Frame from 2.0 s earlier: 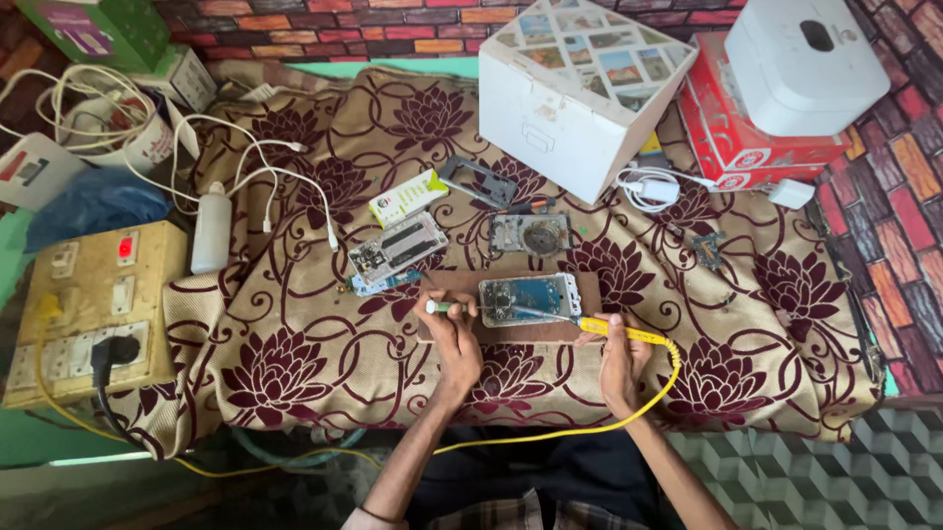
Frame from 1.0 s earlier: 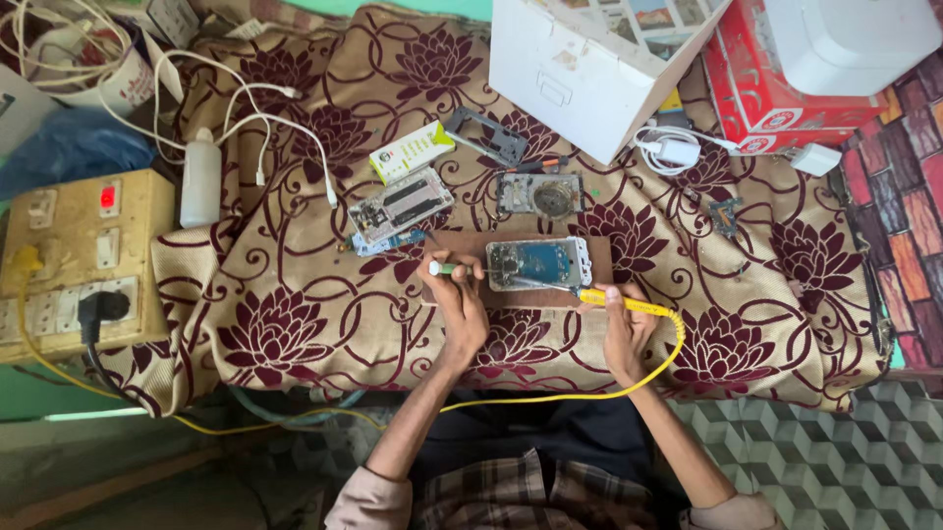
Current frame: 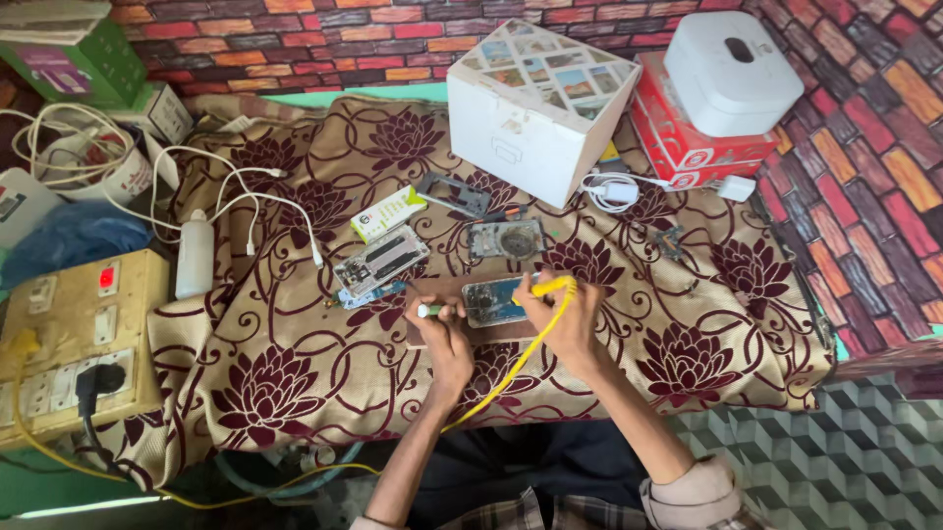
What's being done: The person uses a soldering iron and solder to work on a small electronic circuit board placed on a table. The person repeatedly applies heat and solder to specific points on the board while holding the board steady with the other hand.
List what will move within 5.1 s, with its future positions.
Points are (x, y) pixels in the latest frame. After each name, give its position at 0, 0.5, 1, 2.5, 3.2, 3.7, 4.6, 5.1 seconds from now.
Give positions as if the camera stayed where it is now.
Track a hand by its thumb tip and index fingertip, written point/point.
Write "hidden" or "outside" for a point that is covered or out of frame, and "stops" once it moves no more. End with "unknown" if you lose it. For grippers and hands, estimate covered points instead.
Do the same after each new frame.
yellow soldering iron: (530, 293) (519, 285) (524, 286) (570, 254) (565, 255) (578, 317) (599, 297) (596, 302)
right hand: (523, 287)/(524, 291) (506, 281)/(518, 283) (516, 281)/(528, 293) (581, 248)/(568, 254) (573, 249)/(565, 254) (593, 320)/(578, 309) (625, 302)/(603, 291) (622, 303)/(594, 296)

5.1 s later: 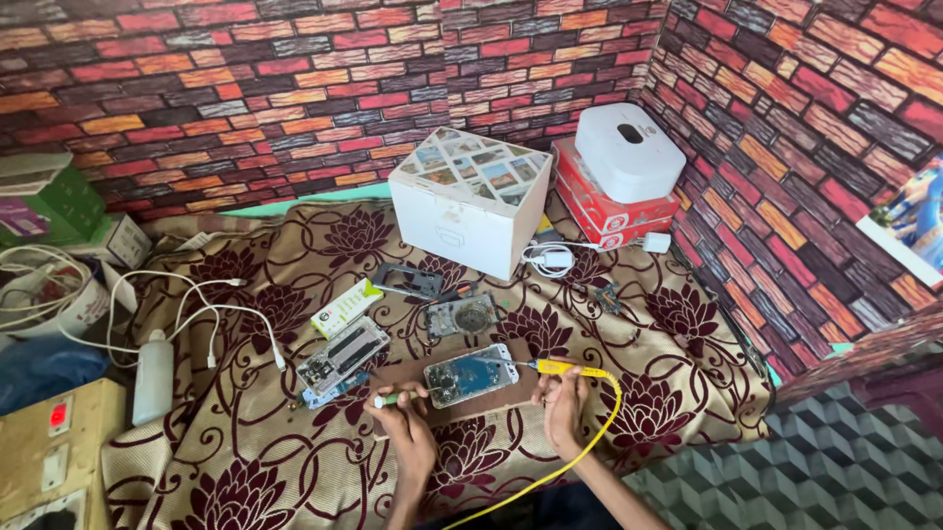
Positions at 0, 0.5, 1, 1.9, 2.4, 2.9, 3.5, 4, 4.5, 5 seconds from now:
yellow soldering iron: (553, 367) (553, 369) (554, 371) (531, 387) (529, 390) (498, 367) (482, 354) (482, 354) (500, 364) (526, 369)
right hand: (576, 364)/(550, 361) (582, 365)/(556, 362) (579, 369)/(554, 366) (547, 378)/(531, 381) (543, 383)/(528, 386) (499, 363)/(508, 374) (468, 356)/(476, 358) (466, 360)/(463, 351) (505, 353)/(504, 368) (539, 349)/(531, 365)

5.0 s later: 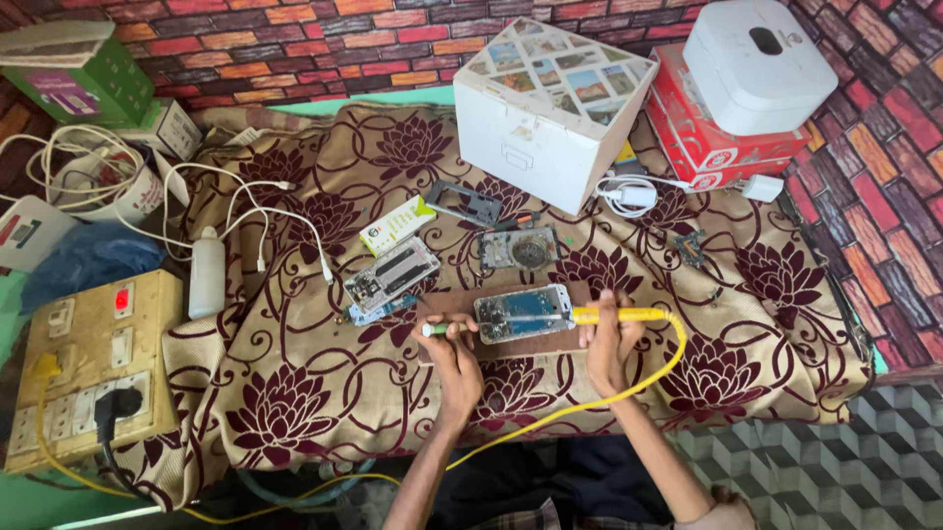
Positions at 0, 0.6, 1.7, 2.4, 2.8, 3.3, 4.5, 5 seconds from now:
yellow soldering iron: (586, 315) (580, 330) (604, 299) (576, 265) (577, 265) (576, 270) (606, 301) (587, 341)
right hand: (605, 295)/(593, 311) (597, 320)/(586, 329) (621, 298)/(614, 305) (582, 257)/(577, 272) (583, 255)/(581, 267) (583, 262)/(577, 275) (615, 309)/(607, 303) (605, 337)/(589, 333)

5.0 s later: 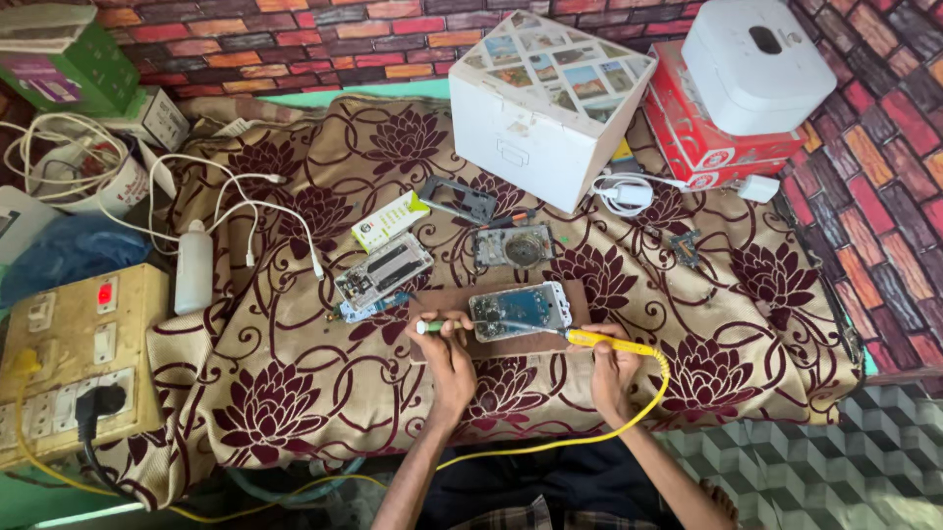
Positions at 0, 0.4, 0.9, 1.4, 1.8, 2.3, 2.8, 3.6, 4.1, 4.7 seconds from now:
yellow soldering iron: (584, 339) (578, 338) (587, 333) (590, 332) (592, 336) (601, 332) (604, 330) (588, 338) (590, 334) (582, 343)
right hand: (601, 335)/(585, 331) (592, 335)/(580, 331) (605, 334)/(589, 325) (609, 329)/(592, 325) (616, 335)/(595, 328) (616, 331)/(604, 325) (621, 331)/(613, 322) (604, 337)/(591, 328) (610, 335)/(594, 325) (596, 340)/(587, 327)

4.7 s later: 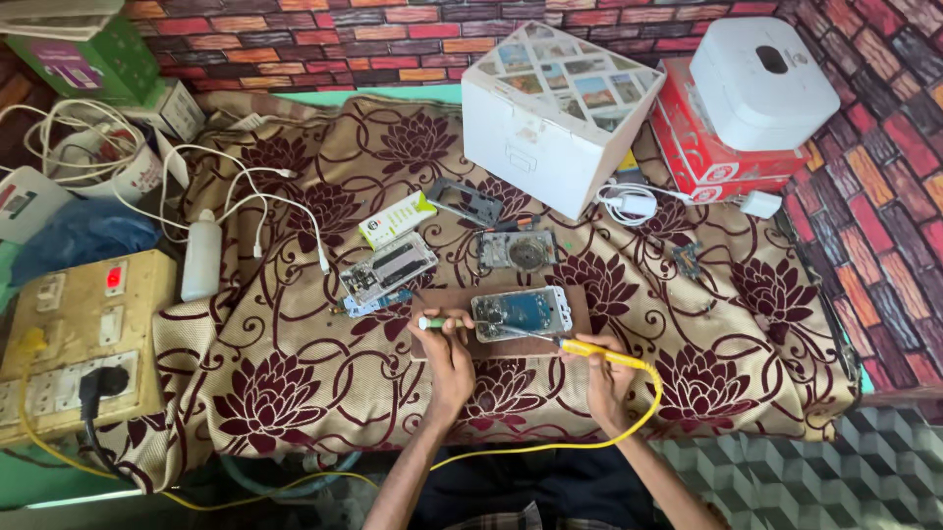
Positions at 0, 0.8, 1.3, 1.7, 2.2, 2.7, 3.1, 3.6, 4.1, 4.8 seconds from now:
yellow soldering iron: (578, 347) (554, 319) (532, 286) (536, 301) (537, 298) (538, 274) (528, 290) (535, 305) (580, 276) (565, 272)
right hand: (592, 344)/(583, 332) (559, 313)/(564, 318) (516, 277)/(531, 288) (526, 286)/(546, 302) (528, 285)/(543, 303) (519, 273)/(521, 279) (506, 285)/(519, 303) (514, 289)/(535, 309) (594, 269)/(587, 279) (566, 268)/(566, 277)

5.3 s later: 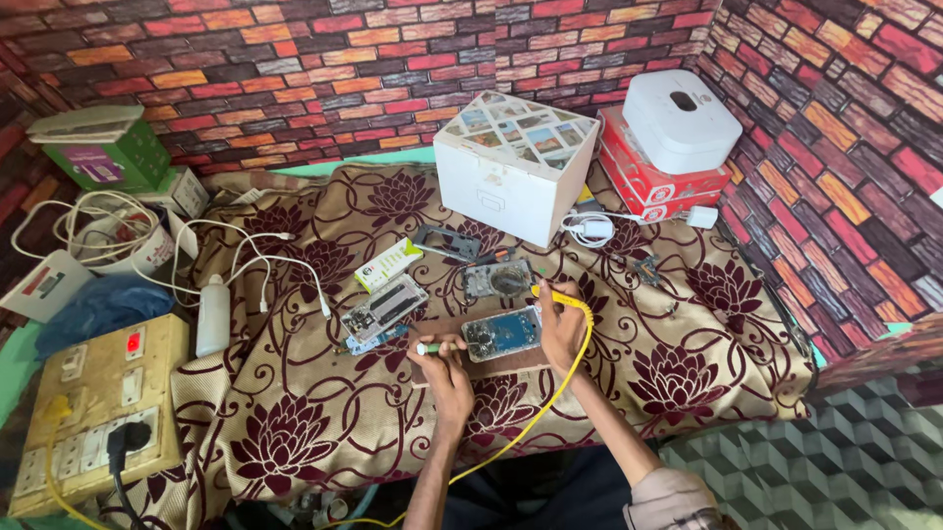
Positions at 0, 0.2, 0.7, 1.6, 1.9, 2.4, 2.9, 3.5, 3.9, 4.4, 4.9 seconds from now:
yellow soldering iron: (544, 291) (545, 289) (583, 326) (568, 357) (566, 357) (564, 357) (563, 351) (539, 315) (537, 308) (545, 312) (556, 332)
right hand: (543, 289)/(544, 298) (543, 287)/(544, 292) (598, 324)/(581, 319) (572, 350)/(564, 350) (572, 349)/(563, 352) (570, 349)/(561, 349) (567, 347)/(559, 353) (534, 311)/(539, 325) (527, 299)/(546, 318) (540, 306)/(540, 317) (559, 322)/(556, 336)

